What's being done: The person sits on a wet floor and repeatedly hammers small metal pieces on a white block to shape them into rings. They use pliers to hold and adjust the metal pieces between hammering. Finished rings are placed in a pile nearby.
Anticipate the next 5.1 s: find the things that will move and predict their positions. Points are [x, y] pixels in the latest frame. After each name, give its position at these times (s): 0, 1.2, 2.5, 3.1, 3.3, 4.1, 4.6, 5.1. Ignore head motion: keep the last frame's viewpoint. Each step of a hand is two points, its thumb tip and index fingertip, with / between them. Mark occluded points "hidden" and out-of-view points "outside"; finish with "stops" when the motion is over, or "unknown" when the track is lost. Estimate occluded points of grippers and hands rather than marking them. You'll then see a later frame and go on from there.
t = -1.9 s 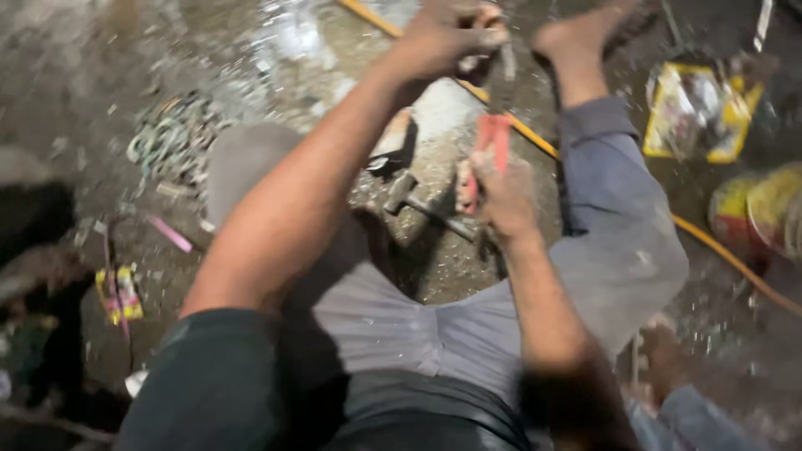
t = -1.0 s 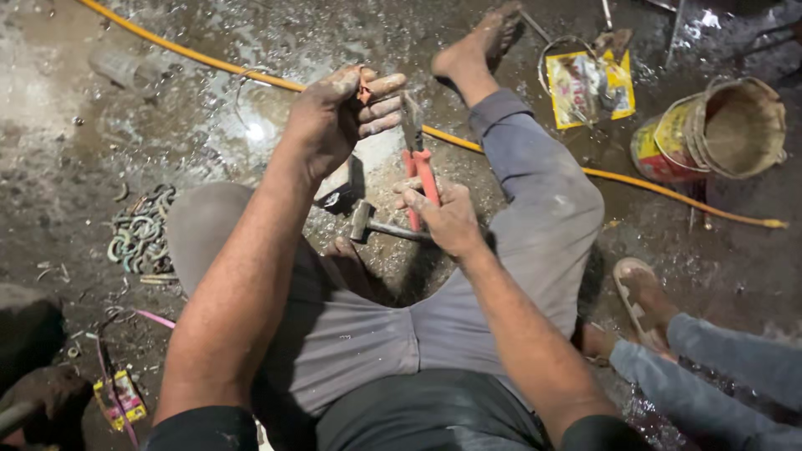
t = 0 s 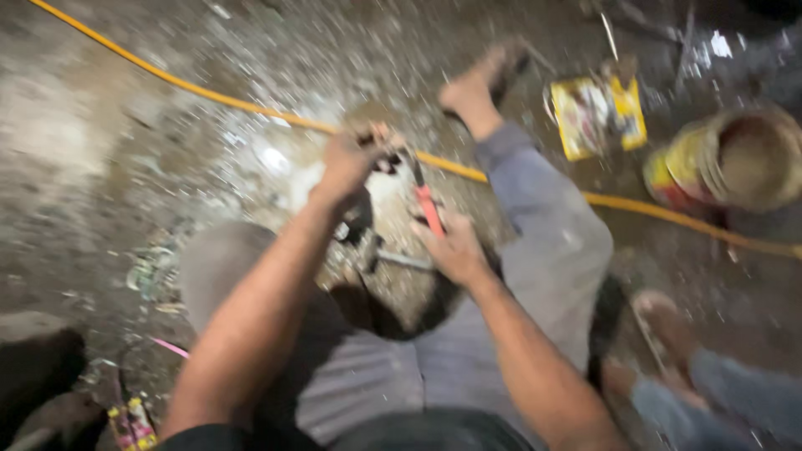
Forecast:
red-handled pliers: [424, 197] [514, 166] [462, 203] [454, 205] [453, 204] [468, 195] [459, 194] [455, 193]
small reddish metal piece: [378, 133] hidden [404, 122] [374, 127] [375, 125] [406, 113] [401, 112] [404, 124]
left hand: [397, 140]/[392, 141] [180, 166]/[169, 157] [400, 140]/[415, 132] [357, 118]/[384, 122] [360, 114]/[384, 120] [399, 89]/[406, 103] [409, 125]/[421, 105] [409, 128]/[418, 115]
right hand: [416, 228]/[419, 211] [445, 181]/[437, 174] [432, 241]/[430, 225] [426, 241]/[426, 224] [426, 240]/[426, 225] [429, 236]/[431, 225] stops

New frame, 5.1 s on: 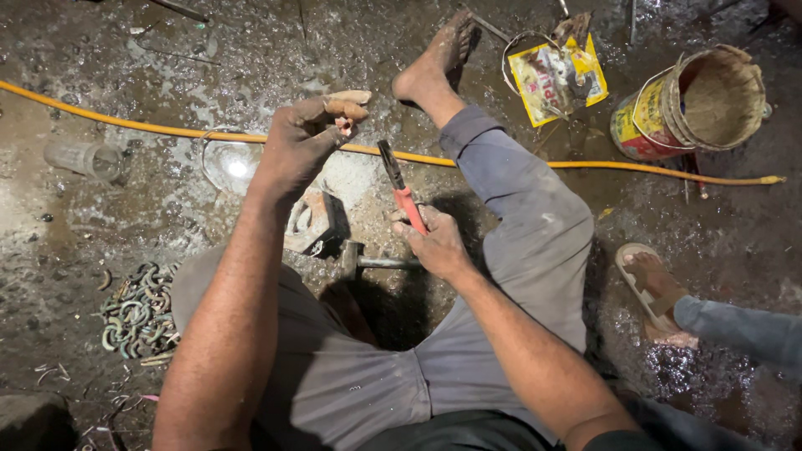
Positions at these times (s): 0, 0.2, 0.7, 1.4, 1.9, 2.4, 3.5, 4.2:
red-handled pliers: [402, 194] [403, 194] [401, 221] [427, 269] [375, 215] stops
small steel hammer: [376, 263] [376, 263] [376, 263] [376, 263] [377, 257] [372, 263] [326, 194] [329, 216]
small reddish metal piece: [345, 125] [347, 122] [319, 95] [290, 135] hidden hidden [333, 208] [327, 213]
left hand: [350, 128]/[357, 114] [349, 130]/[359, 112] [312, 106]/[334, 104] [295, 138]/[301, 135] [305, 201]/[295, 202] [318, 204]/[317, 202] [324, 215]/[320, 218] [314, 207]/[313, 210]
right hand: [399, 229]/[397, 220] [399, 228]/[399, 219] [401, 237]/[409, 233] [383, 233]/[387, 223] [393, 264]/[395, 247] [394, 261]/[395, 255] [352, 218]/[356, 215] [343, 230]/[352, 222]

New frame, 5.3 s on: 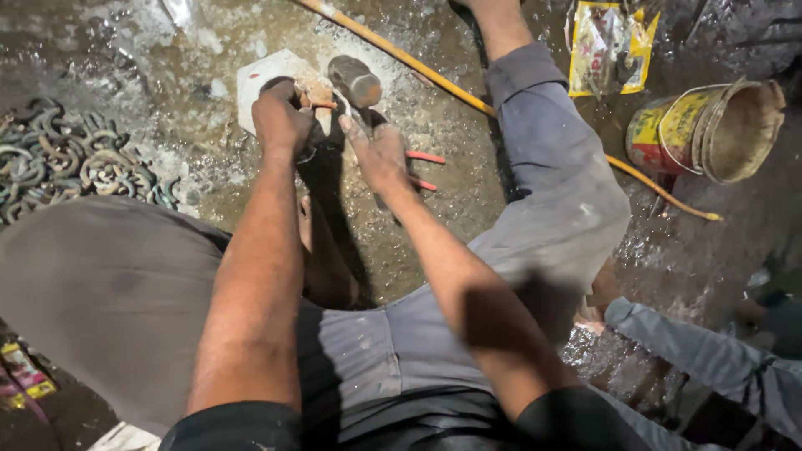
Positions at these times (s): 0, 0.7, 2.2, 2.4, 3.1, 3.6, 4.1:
small steel hammer: [362, 104] [352, 112] [353, 111] [363, 137] [357, 160] stops
small reddish metal piece: [321, 105] [320, 106] [324, 106] [326, 118] [337, 72] [347, 33] [366, 71]
left hand: [304, 106]/[300, 103] [310, 108]/[304, 101] [310, 105]/[310, 104] [307, 110]/[309, 105] outside [339, 35]/[339, 36] [350, 60]/[356, 54]
right hand: [346, 127]/[358, 149] [335, 129]/[357, 151] [336, 134]/[351, 151] [353, 154]/[368, 159] [557, 28]/[555, 28] [411, 107]/[430, 83] [407, 107]/[399, 103]

